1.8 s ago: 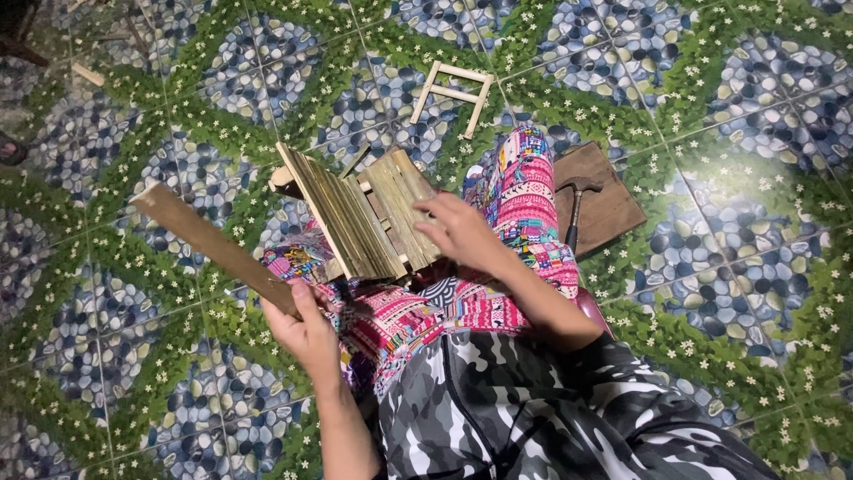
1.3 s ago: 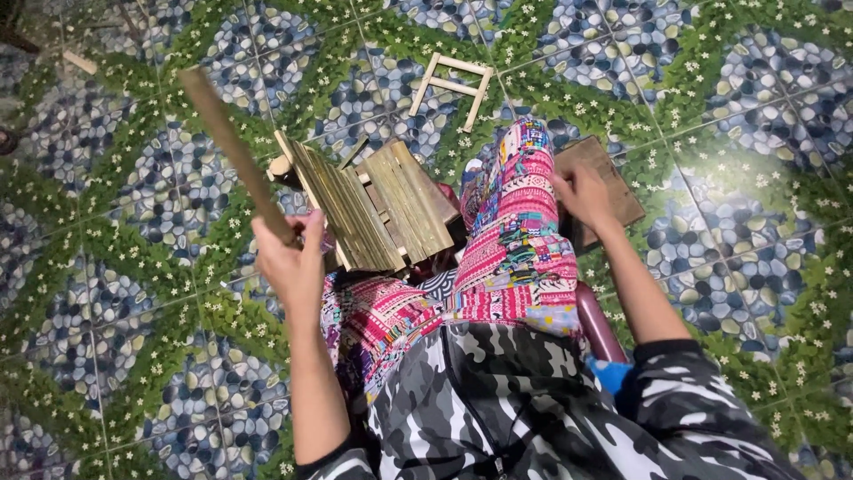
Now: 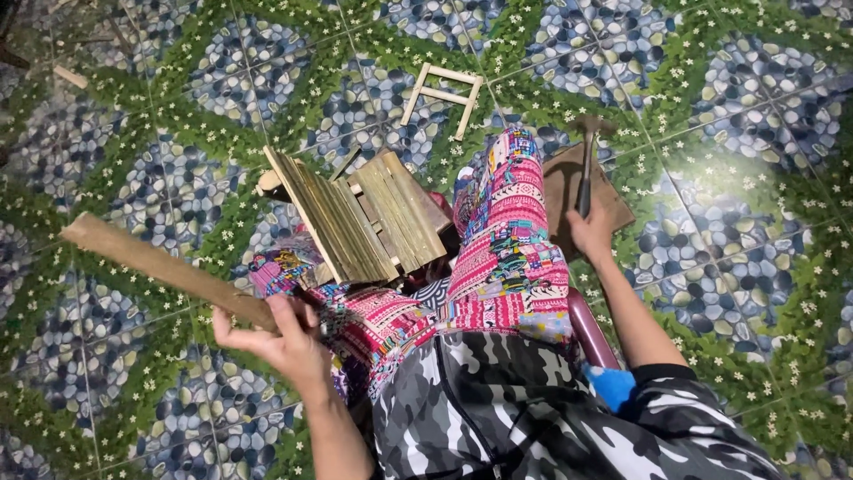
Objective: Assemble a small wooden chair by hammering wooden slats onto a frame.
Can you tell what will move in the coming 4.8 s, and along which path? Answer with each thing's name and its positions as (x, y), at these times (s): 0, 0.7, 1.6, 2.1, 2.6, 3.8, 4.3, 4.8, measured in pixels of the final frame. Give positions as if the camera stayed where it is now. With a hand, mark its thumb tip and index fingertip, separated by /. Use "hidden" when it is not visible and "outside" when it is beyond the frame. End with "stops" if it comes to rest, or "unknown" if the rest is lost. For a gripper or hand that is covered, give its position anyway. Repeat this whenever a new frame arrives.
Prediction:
flat wooden slat: (180, 276) (195, 271) (78, 353) (88, 357) (98, 353) (257, 239) (380, 190) (373, 227)
claw hammer with black grip: (586, 167) (260, 354) (181, 403) (180, 405) (186, 402) (307, 314) (391, 243) (424, 231)
small slatted wooden chair: (355, 220) (355, 220) (373, 204) (397, 127) (639, 118) (597, 205) (598, 186) (598, 186)
left hand: (267, 295)/(217, 301) (303, 324)/(312, 343) (188, 370)/(196, 398) (182, 371)/(191, 391) (180, 372)/(182, 383) (326, 291)/(325, 314) (390, 231)/(406, 248) (378, 250)/(377, 250)
right hand: (558, 219)/(564, 210) (365, 374)/(348, 345) (333, 201)/(339, 195) (409, 62)/(375, 13) (672, 54)/(669, 73) (552, 153)/(567, 140) (398, 291)/(396, 262) (414, 258)/(415, 251)

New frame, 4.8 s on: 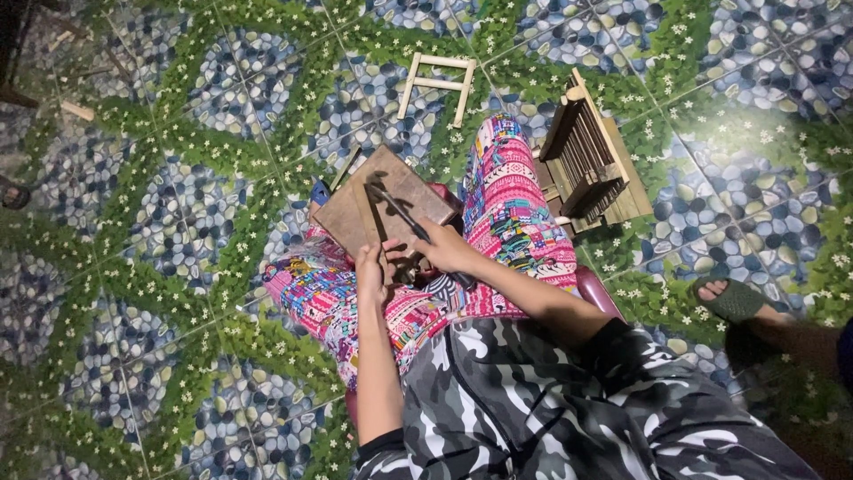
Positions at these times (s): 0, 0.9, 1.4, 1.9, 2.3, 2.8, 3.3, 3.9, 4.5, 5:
claw hammer with black grip: (411, 223) (411, 232) (411, 239) (399, 236) (399, 233) (400, 236) (406, 223) (420, 210) (417, 216) (391, 234)
right hand: (407, 251)/(409, 244) (422, 250)/(417, 236) (426, 253)/(418, 240) (416, 254)/(403, 233) (421, 253)/(406, 230) (416, 257)/(404, 233) (420, 240)/(405, 218) (428, 227)/(423, 210) (423, 232)/(417, 215) (402, 244)/(394, 235)

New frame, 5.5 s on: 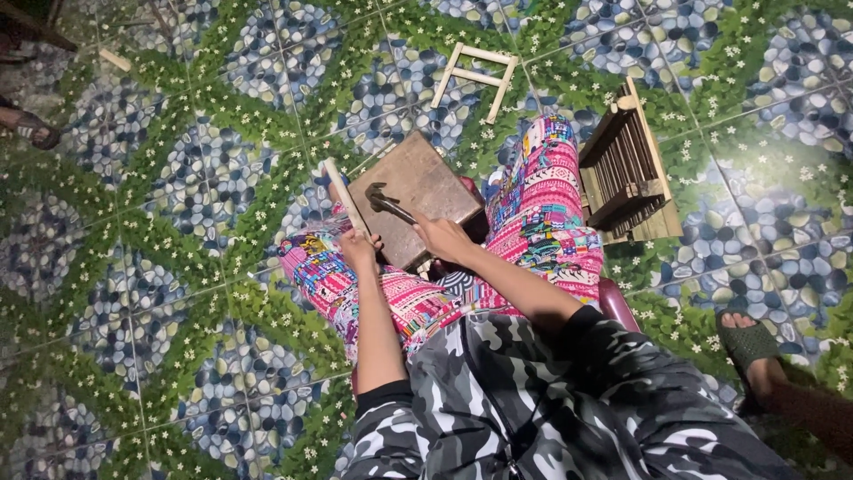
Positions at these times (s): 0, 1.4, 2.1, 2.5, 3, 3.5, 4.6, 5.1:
flat wooden slat: (348, 204) (379, 199) (376, 205) (380, 207) (382, 209) (383, 211) (381, 204) (379, 202)
claw hammer with black grip: (409, 219) (439, 201) (424, 201) (406, 211) (407, 207) (409, 206) (412, 216) (409, 217)
square brown wooden stool: (414, 193) (419, 191) (429, 166) stops
left hand: (358, 233)/(354, 228) (384, 231)/(385, 240) (384, 234)/(384, 240) (387, 236)/(392, 244) (391, 234)/(396, 244) (392, 238)/(399, 243) (386, 236)/(395, 239) (385, 236)/(398, 240)
right hand: (416, 229)/(408, 216) (437, 226)/(448, 213) (430, 215)/(436, 203) (414, 225)/(425, 221) (418, 219)/(424, 216) (417, 215)/(426, 213) (421, 228)/(433, 226) (425, 228)/(432, 227)

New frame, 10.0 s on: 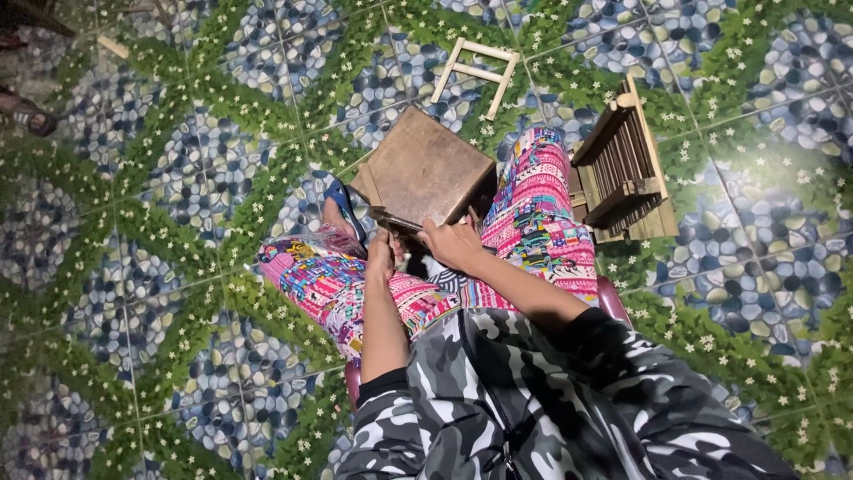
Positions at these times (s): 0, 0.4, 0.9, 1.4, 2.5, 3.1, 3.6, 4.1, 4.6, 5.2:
claw hammer with black grip: (411, 227) (413, 225) (407, 222) (412, 221) (403, 225) (408, 214) (404, 221) (406, 223) (405, 217) (433, 189)
right hand: (422, 234)/(432, 234) (422, 231)/(432, 232) (420, 232)/(432, 232) (421, 228)/(432, 228) (413, 232)/(422, 231) (416, 225)/(428, 226) (419, 230)/(425, 229) (416, 232)/(424, 231) (416, 228)/(426, 227) (437, 201)/(444, 200)

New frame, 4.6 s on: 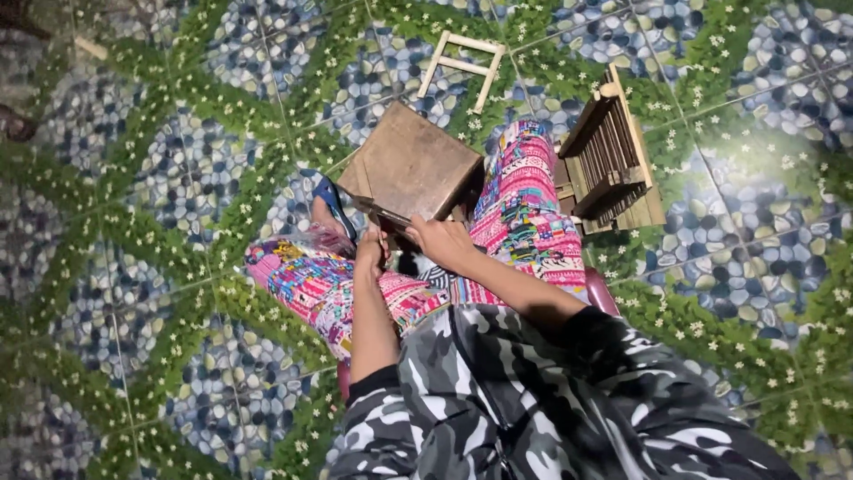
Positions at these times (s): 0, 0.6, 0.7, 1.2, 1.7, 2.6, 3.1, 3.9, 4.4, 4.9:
flat wooden slat: (367, 203) (363, 198) (364, 190) (391, 193) (388, 212) (397, 198) (394, 197) (374, 191) (373, 202) (354, 194)
claw hammer with black grip: (399, 220) (427, 191) (435, 180) (445, 169) (429, 209) (434, 210) (433, 206) (454, 194) (435, 188) (440, 189)
left hand: (373, 229)/(387, 235) (374, 229)/(382, 230) (371, 225)/(379, 227) (391, 231)/(376, 222) (395, 227)/(385, 218) (394, 225)/(391, 214) (396, 223)/(390, 210) (374, 211)/(387, 218) (375, 219)/(386, 205) (367, 220)/(365, 202)
right hand: (410, 231)/(420, 230) (430, 203)/(438, 203) (440, 195)/(447, 193) (448, 198)/(455, 189) (438, 229)/(441, 215) (441, 219)/(442, 213) (447, 215)/(444, 208) (453, 209)/(463, 198) (438, 204)/(439, 189) (427, 218)/(428, 196)

